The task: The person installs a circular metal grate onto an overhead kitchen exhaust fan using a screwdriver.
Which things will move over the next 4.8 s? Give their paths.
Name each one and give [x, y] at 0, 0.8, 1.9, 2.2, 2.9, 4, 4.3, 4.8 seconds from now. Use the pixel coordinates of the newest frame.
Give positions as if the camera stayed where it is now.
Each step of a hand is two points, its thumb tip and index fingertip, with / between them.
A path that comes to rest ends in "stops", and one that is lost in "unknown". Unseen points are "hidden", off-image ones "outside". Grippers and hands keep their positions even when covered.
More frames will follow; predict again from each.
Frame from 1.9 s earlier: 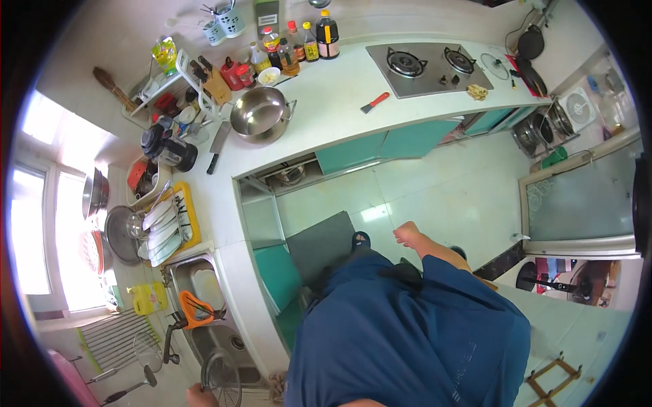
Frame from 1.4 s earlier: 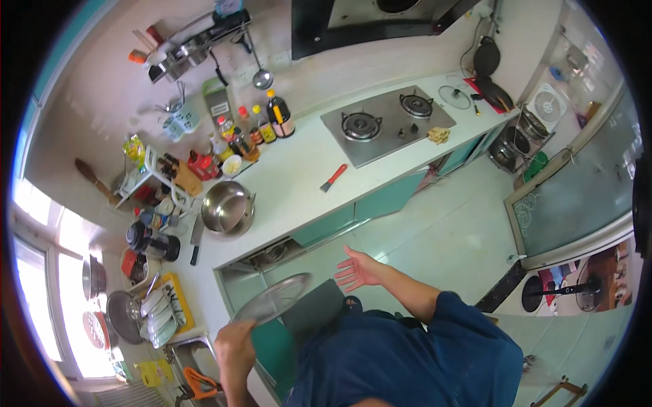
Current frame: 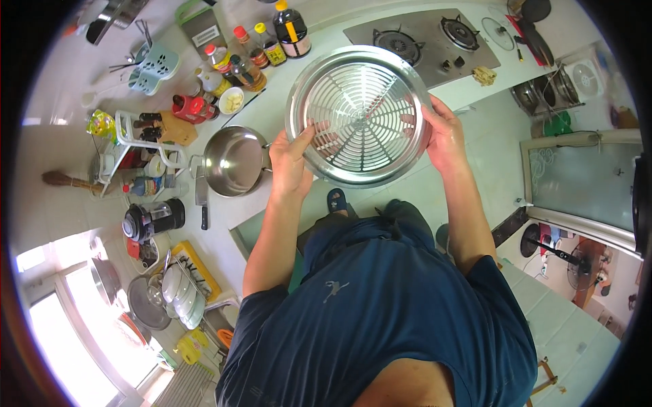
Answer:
circular metal grate: [360, 118] [540, 163] [443, 57] [449, 65] [437, 43] outside outside outside
left hand: [310, 129]/[316, 119] [478, 105]/[472, 101] [420, 53]/[417, 56] [439, 75]/[429, 73] [418, 52]/[416, 55] outside outside outside
right hand: [424, 107]/[422, 95] [541, 174]/[542, 176] [503, 21]/[498, 29] outside unknown

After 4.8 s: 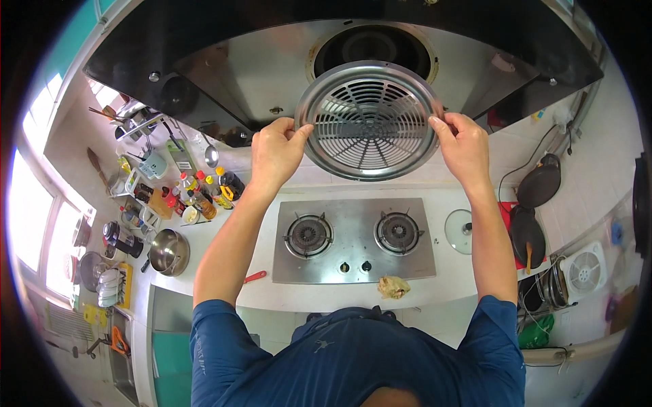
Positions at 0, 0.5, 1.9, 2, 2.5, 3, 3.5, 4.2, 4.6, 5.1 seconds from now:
circular metal grate: [370, 122] [373, 84] [370, 64] stops
left hand: [309, 127]/[298, 130] [321, 106]/[307, 121] [325, 87]/[311, 99] [326, 87]/[312, 99] [326, 87]/[314, 98] [325, 86]/[317, 95] [323, 80]/[324, 84] [341, 69]/[325, 79] [341, 69]/[327, 70] [351, 66]/[340, 70]
right hand: [435, 119]/[445, 125] [427, 64]/[437, 59] [420, 45]/[433, 41] [420, 44]/[434, 41] [420, 43]/[434, 42] [420, 44]/[436, 44] [418, 42]/[438, 49] [414, 42]/[431, 51] stops

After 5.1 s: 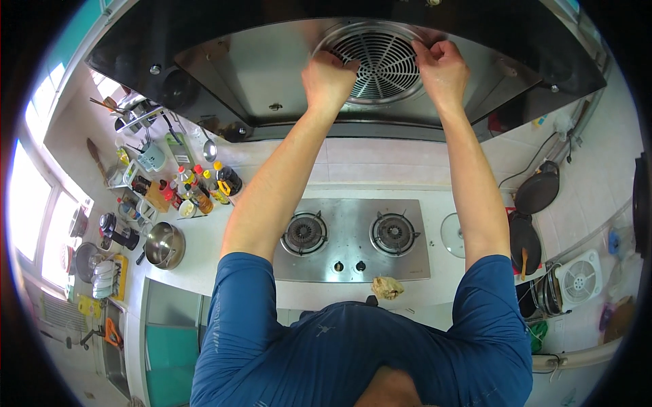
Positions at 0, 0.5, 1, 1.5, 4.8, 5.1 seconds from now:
left hand: [352, 65]/[341, 68] [364, 62]/[338, 68] [363, 58]/[343, 69] [364, 59]/[347, 74] [341, 61]/[334, 66] [361, 58]/[349, 64]
right hand: [415, 43]/[431, 53] [424, 72]/[438, 84] [459, 91]/[470, 109] [438, 10]/[460, 38] [443, 266]/[441, 265] [441, 243]/[440, 240]

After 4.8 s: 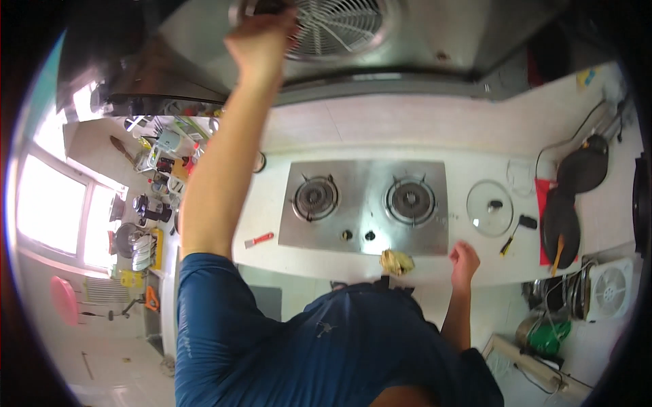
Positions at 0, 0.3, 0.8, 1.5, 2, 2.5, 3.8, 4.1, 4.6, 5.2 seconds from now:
circular metal grate: [324, 22] [327, 10] [325, 9] [322, 13] [318, 13] stops
small metal screw: hidden [444, 222] [412, 151] outside outside outside hidden hidden hidden hidden
left hand: [290, 18]/[285, 26] [305, 10]/[296, 20] [318, 10]/[309, 19] [317, 10]/[309, 17] [318, 9]/[306, 21] [309, 11]/[304, 17] [317, 7]/[307, 17] [319, 7]/[309, 18] [318, 10]/[309, 21] [314, 7]/[303, 18]
right hand: [461, 245]/[459, 243] [450, 223]/[451, 219] [307, 12]/[312, 5] outside outside outside outside outside outside outside

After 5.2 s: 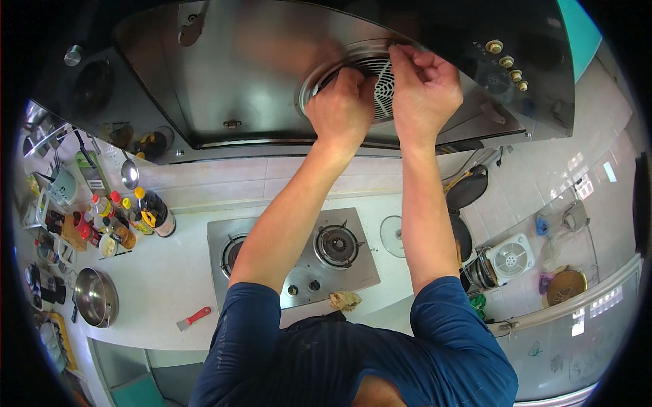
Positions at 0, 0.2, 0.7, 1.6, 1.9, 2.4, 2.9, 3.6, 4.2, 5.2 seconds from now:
left hand: [372, 79]/[360, 85] [372, 80]/[358, 83] [371, 78]/[358, 82] [371, 78]/[356, 82] [372, 78]/[357, 83] [368, 78]/[358, 83] [377, 74]/[364, 77] [374, 72]/[369, 72] [382, 64]/[371, 74] [388, 48]/[387, 59]
right hand: [396, 48]/[416, 57] [397, 47]/[416, 55] [395, 46]/[409, 48] [399, 48]/[403, 41] [402, 49]/[404, 42] [401, 48]/[406, 41] [403, 47]/[406, 42] [402, 49]/[407, 45] [401, 49]/[406, 43] [401, 47]/[405, 40]

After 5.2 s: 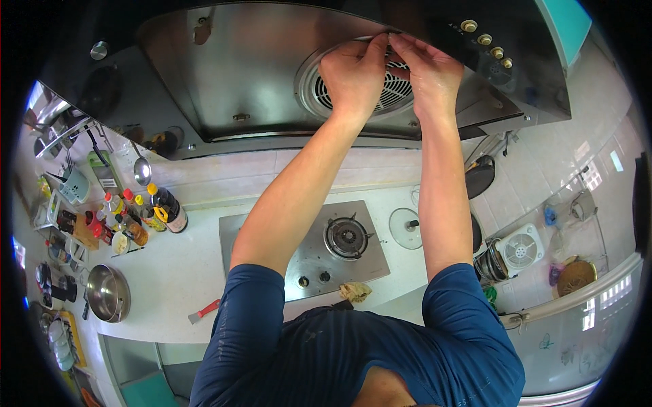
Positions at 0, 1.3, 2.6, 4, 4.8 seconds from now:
circular metal grate: [369, 81] [319, 59] [387, 81] [375, 76] [375, 75]
black and yellow screwdriver: hidden [423, 247] [451, 229] [450, 85] [451, 84]
left hand: [381, 40]/[382, 51] [312, 7]/[292, 5] [369, 29]/[366, 33] [378, 37]/[378, 44] [378, 36]/[379, 43]
right hand: [394, 38]/[397, 32] [420, 263]/[422, 263] [455, 238]/[449, 239] [459, 105]/[465, 91] [464, 101]/[463, 89]

